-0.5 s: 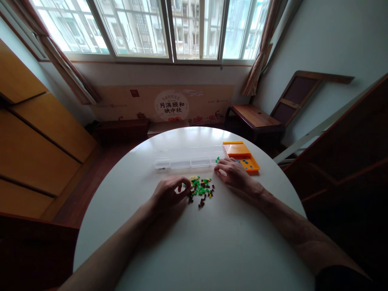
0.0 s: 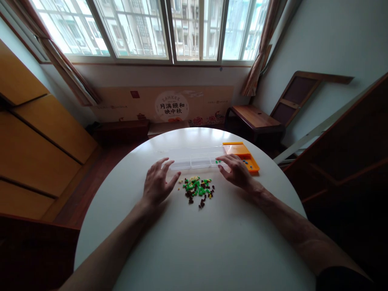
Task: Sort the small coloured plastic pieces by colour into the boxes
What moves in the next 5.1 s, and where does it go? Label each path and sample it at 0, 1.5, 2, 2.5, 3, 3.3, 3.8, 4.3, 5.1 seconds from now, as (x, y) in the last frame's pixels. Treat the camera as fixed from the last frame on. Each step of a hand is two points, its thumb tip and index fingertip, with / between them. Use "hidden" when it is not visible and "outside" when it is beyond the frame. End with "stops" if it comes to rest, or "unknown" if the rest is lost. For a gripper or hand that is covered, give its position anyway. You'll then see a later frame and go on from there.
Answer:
left hand: (177, 173)/(174, 162) (180, 174)/(175, 171) (179, 173)/(174, 170) (177, 172)/(172, 172) (174, 170)/(168, 170) (177, 171)/(174, 169) (196, 194)/(198, 192) (200, 193)/(200, 193) (198, 186)/(198, 188)
right hand: (220, 166)/(215, 161) (212, 178)/(211, 180) (229, 157)/(227, 158) (232, 159)/(232, 163) (228, 163)/(227, 164) (219, 174)/(220, 176) (208, 192)/(207, 190) (206, 191)/(207, 190) (203, 189)/(202, 186)

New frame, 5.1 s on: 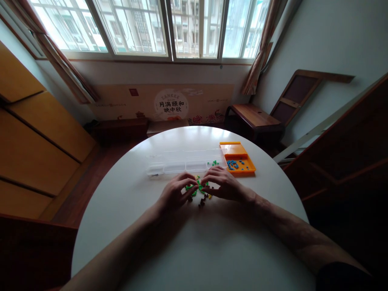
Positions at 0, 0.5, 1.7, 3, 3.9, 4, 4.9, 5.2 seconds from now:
right hand: (203, 190)/(202, 187) (220, 161)/(221, 163) (205, 192)/(200, 190) (221, 163)/(219, 161) (209, 184)/(208, 187) (210, 180)/(209, 181) (208, 184)/(204, 183) (207, 182)/(204, 181)

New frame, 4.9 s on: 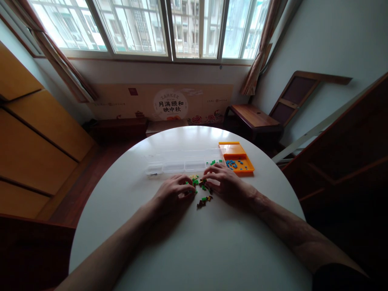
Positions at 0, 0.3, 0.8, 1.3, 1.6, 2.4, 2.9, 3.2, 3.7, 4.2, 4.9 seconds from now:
small green plastic piece: hidden hidden hidden hidden hidden hidden hidden (204, 190) (213, 163) hidden hidden
right hand: (206, 183)/(202, 182) (206, 181)/(203, 180) (206, 182)/(204, 185) (207, 181)/(206, 185) (212, 169)/(212, 172) (205, 190)/(203, 188) (207, 191)/(203, 192) (206, 193)/(205, 193) (218, 161)/(218, 162) (207, 182)/(207, 183) (207, 177)/(207, 178)

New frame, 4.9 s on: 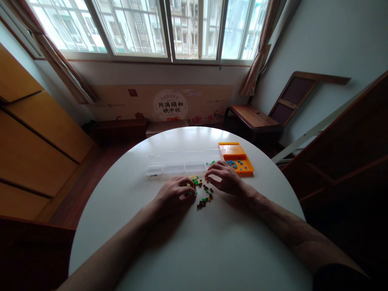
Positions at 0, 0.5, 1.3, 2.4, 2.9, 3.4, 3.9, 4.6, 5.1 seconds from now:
green plastic brick: (204, 200) (204, 200) (204, 200) (204, 198) (212, 164) (212, 164) hidden hidden hidden
right hand: (207, 178)/(207, 178) (213, 169)/(211, 169) (205, 182)/(205, 184) (206, 198)/(204, 199) (216, 165)/(215, 166) (210, 183)/(210, 184) (207, 195)/(208, 193) stops

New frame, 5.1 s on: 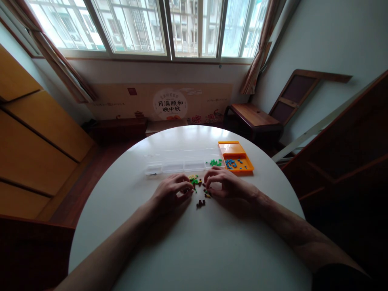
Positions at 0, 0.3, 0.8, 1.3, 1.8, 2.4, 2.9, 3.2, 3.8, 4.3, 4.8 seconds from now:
left hand: (191, 190)/(192, 191) (191, 190)/(192, 192) (189, 191)/(191, 192) (190, 192)/(191, 192) (191, 191)/(192, 192) (191, 190)/(192, 192) (197, 188)/(195, 185) (197, 188)/(195, 188) (203, 182)/(203, 181) (189, 166)/(189, 167) (188, 167)/(188, 170)
right hand: (208, 191)/(209, 192) (207, 186)/(208, 187) (212, 171)/(212, 174) (209, 178)/(211, 175) (208, 180)/(206, 176) (207, 182)/(206, 180) (201, 187)/(202, 185) (200, 189)/(202, 186) (206, 180)/(207, 178) (209, 172)/(203, 164) (204, 170)/(204, 170)

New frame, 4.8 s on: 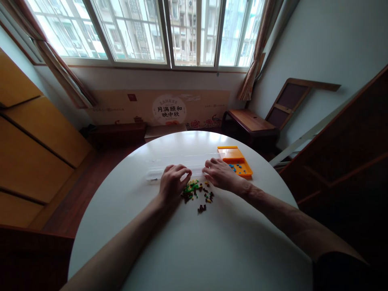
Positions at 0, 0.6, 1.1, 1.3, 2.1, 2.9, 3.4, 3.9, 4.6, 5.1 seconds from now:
right hand: (205, 174)/(205, 175) (204, 175)/(203, 174) (202, 174)/(203, 174) (203, 177)/(204, 178) (206, 174)/(205, 174) (204, 173)/(204, 175) (205, 176)/(205, 178) (204, 181)/(204, 182) (211, 181)/(207, 180) (210, 181)/(206, 180)

